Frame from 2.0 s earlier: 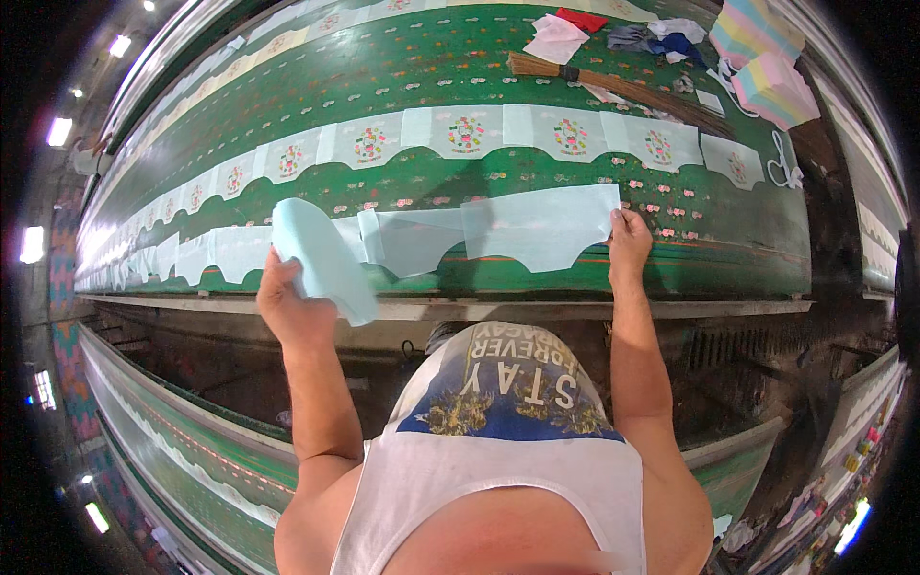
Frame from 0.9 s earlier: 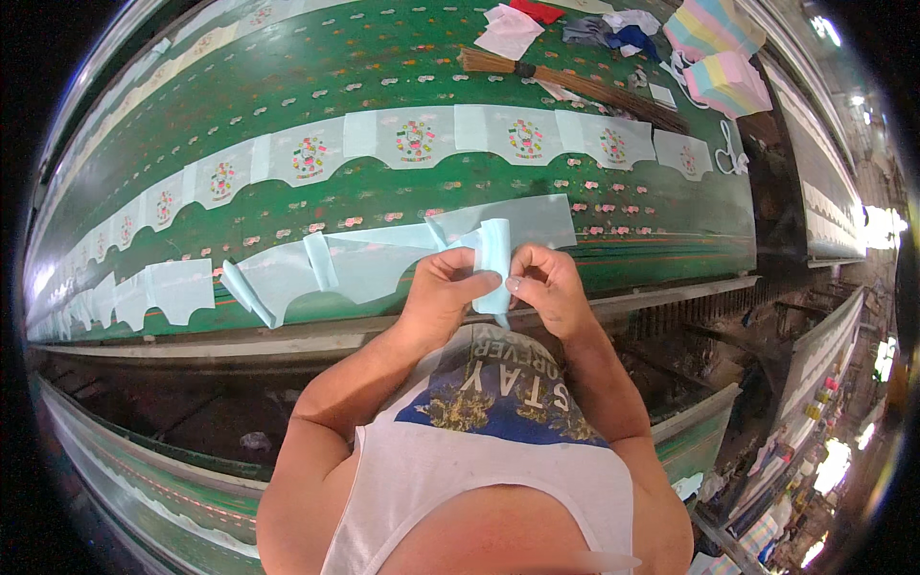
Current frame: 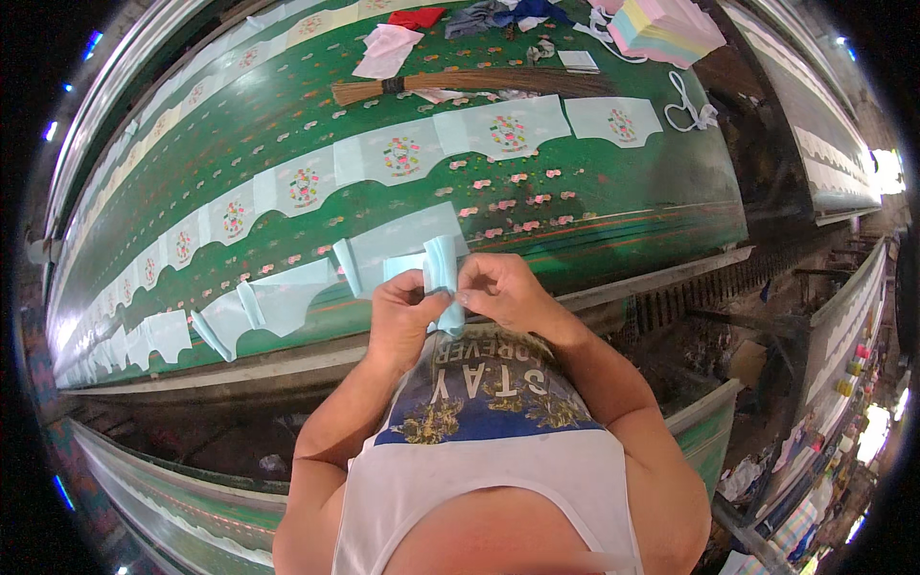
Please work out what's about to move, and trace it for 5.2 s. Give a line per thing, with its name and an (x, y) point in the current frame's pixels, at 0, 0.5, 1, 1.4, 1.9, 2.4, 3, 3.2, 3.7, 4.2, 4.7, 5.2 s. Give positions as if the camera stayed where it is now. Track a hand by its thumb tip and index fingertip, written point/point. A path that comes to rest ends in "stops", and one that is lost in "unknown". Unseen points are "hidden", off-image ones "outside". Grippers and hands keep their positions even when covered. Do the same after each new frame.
stack of light blue fabric pieces: (440, 280) (394, 283) (277, 320) (269, 321) (380, 278) (513, 322) (537, 295) (502, 297) (474, 306) (467, 292) (520, 285) (685, 286)
light blue fabric piece: hidden (572, 215) (601, 195) (531, 221) (540, 218) stops
light blue fabric piece: hidden hidden hidden hidden hidden (564, 301) (709, 448) (694, 455) (741, 468) (682, 463) (697, 474) (697, 474)
left hand: (446, 298)/(445, 284) (316, 313)/(318, 267) (244, 341)/(243, 290) (230, 345)/(233, 301) (385, 308)/(388, 289) (491, 326)/(510, 305) (507, 281)/(532, 238) (475, 289)/(506, 243) (413, 303)/(447, 253) (429, 279)/(469, 238) (502, 280)/(525, 237) (666, 279)/(677, 253)
right hand: (460, 298)/(465, 298) (654, 193)/(654, 184) (556, 196)/(545, 176) (471, 241)/(456, 223) (415, 310)/(418, 301) (563, 314)/(559, 320) (689, 482)/(699, 485) (690, 478)/(696, 482) (738, 494)/(743, 503) (649, 500)/(653, 506) (718, 414)/(732, 411) (700, 410)/(716, 404)

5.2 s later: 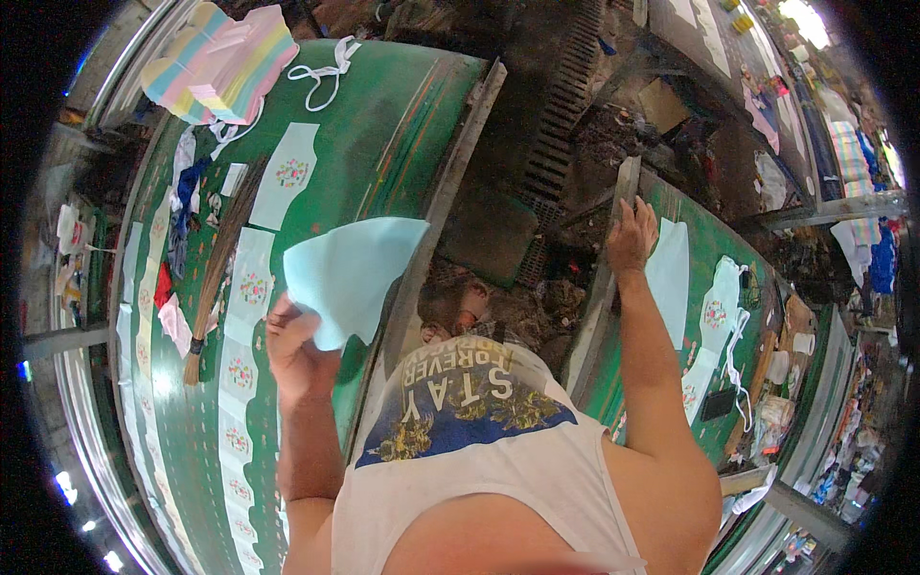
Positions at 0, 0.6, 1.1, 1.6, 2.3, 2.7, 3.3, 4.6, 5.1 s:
stack of light blue fabric pieces: (348, 276) (305, 267) (383, 175) (343, 282) (438, 133) (561, 92) (694, 162) (737, 194) (713, 283)
left hand: (305, 322)/(311, 276) (302, 283)/(290, 261) (362, 221)/(348, 209) (348, 279)/(333, 278) (453, 140)/(427, 143) (566, 110)/(549, 111) (707, 174)/(696, 182) (731, 187)/(736, 193) (701, 281)/(706, 281)
right hand: (620, 223)/(625, 201) (585, 125)/(588, 105) (455, 125)/(438, 115) (430, 159)/(412, 160) (447, 100)/(443, 109) (455, 105)/(447, 113) (510, 191)/(516, 203) (735, 188)/(743, 197) (705, 292)/(703, 299)

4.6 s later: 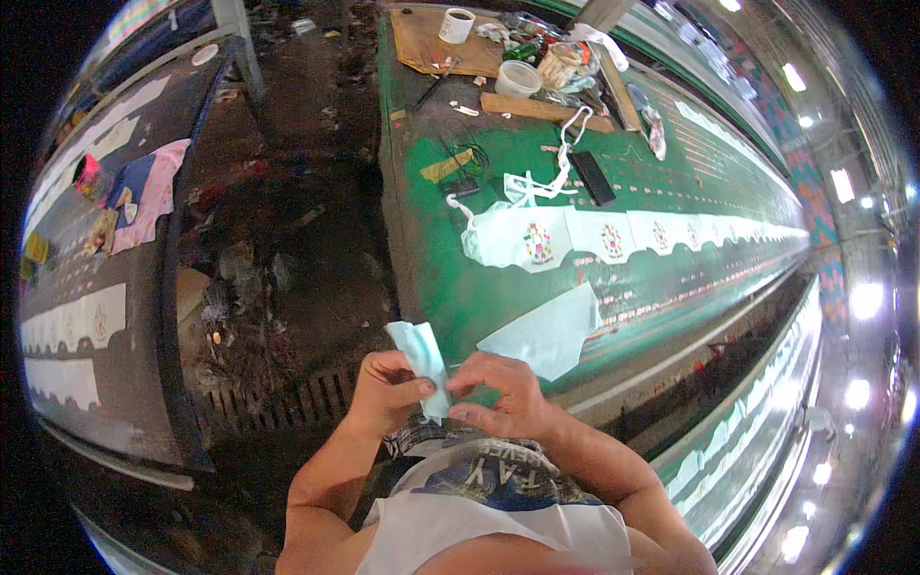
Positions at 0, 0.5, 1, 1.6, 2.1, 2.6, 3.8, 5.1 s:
stack of light blue fabric pieces: (421, 367) (577, 365) (649, 358) (638, 349) (674, 336) (688, 335) (688, 334) (674, 344)
left hand: (431, 390)/(427, 373) (578, 378)/(574, 371) (647, 375)/(646, 366) (640, 352)/(636, 344) (678, 342)/(675, 332) (687, 348)/(685, 340) (693, 350)/(689, 333) (679, 355)/(677, 342)
right hand: (455, 405)/(456, 384) (600, 382)/(601, 374) (655, 377)/(656, 374) (649, 353)/(650, 351) (683, 344)/(682, 343) (695, 349)/(693, 349) (694, 347)/(691, 347) (681, 359)/(680, 357)

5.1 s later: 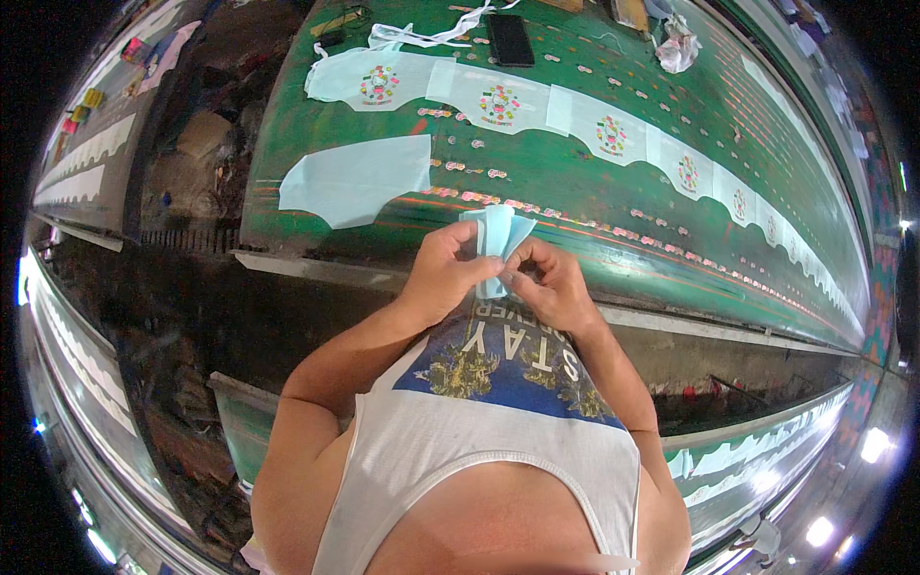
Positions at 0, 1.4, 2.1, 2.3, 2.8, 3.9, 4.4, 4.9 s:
stack of light blue fabric pieces: (496, 244) (485, 242) (477, 243) (477, 242) (455, 240) (287, 239) (462, 219) (506, 225)
light blue fabric piece: hidden hidden hidden hidden (492, 248) (514, 198) stops
light blue fabric piece: hidden hidden hidden hidden hidden hidden (501, 217) (600, 223)
left hand: (494, 264)/(505, 244) (480, 262)/(484, 248) (468, 261)/(475, 244) (466, 262)/(469, 247) (442, 248)/(454, 224) (234, 265)/(249, 206) (456, 231)/(458, 203) (464, 238)/(471, 173)
right hand: (508, 277)/(511, 275) (483, 274)/(492, 273) (475, 273)/(487, 274) (473, 271)/(485, 272) (508, 254)/(518, 257) (447, 200)/(431, 177) (520, 211)/(521, 214) (662, 233)/(659, 230)

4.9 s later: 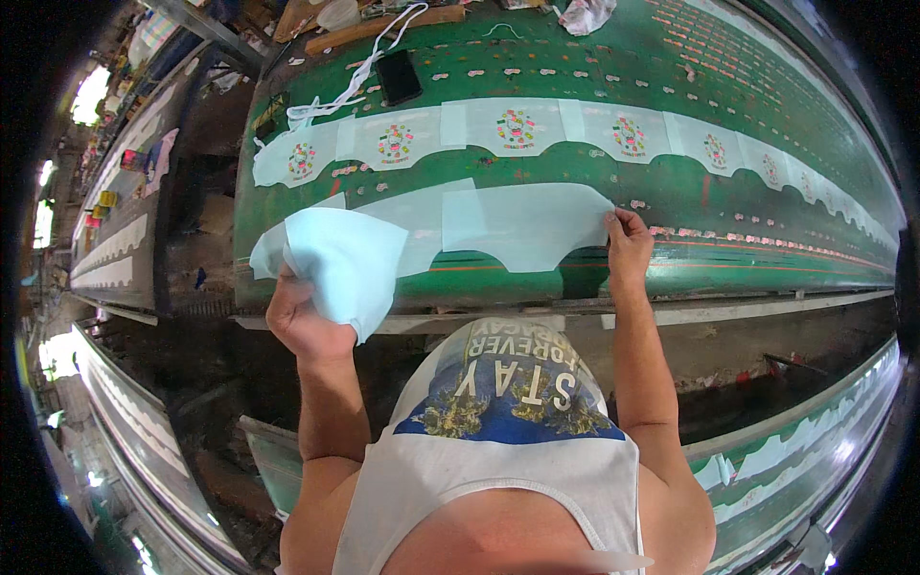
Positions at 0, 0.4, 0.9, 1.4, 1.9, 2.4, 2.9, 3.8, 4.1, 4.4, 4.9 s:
stack of light blue fabric pieces: (345, 266) (503, 276) (578, 261) (574, 268) (617, 276) (681, 287) (684, 287) (542, 262) (550, 276) (591, 264) (657, 258)
light blue fabric piece: hidden hidden hidden hidden hidden hidden hidden (753, 232) (712, 237) (677, 234) (677, 234)
left hand: (297, 288)/(305, 233) (482, 273)/(486, 237) (586, 284)/(587, 268) (579, 287)/(581, 273) (615, 289)/(621, 277) (679, 300)/(685, 292) (687, 299)/(695, 291) (521, 272)/(514, 239) (523, 279)/(516, 242) (591, 265)/(584, 249) (646, 261)/(645, 244)
right hand: (609, 214)/(608, 212) (634, 220)/(632, 210) (595, 285)/(598, 281) (593, 287)/(598, 289) (640, 294)/(638, 296) (697, 307)/(698, 309) (701, 306)/(701, 306) (735, 220)/(735, 199) (671, 227)/(666, 206) (627, 254)/(620, 239) (702, 248)/(697, 249)

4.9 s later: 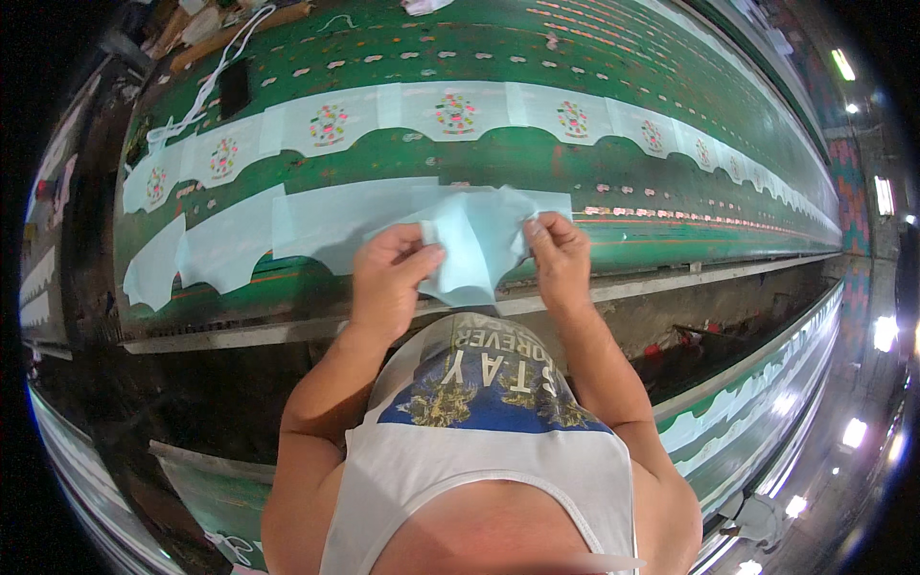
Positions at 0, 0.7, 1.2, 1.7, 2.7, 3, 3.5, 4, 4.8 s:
stack of light blue fabric pieces: (454, 247) (495, 257) (575, 239) (584, 248) (597, 282) (654, 264) (700, 215) (700, 213) (699, 221)
light blue fabric piece: (500, 234) (586, 208) (611, 206) stops
light blue fabric piece: hidden hidden hidden (628, 232) (658, 229) (693, 232) stops
left hand: (438, 252)/(438, 232) (557, 264)/(560, 216) (615, 240)/(612, 224) (606, 235)/(609, 225) (669, 267)/(659, 241) (708, 260)/(705, 250) (698, 268)/(697, 249) (682, 264)/(681, 248) (672, 266)/(670, 252)
right hand: (527, 228)/(521, 231) (656, 211)/(651, 208) (634, 230)/(625, 223) (655, 231)/(651, 228) (712, 213)/(710, 208) (711, 271)/(713, 236) (737, 217)/(734, 212) (736, 216)/(736, 209) (736, 232)/(741, 231)

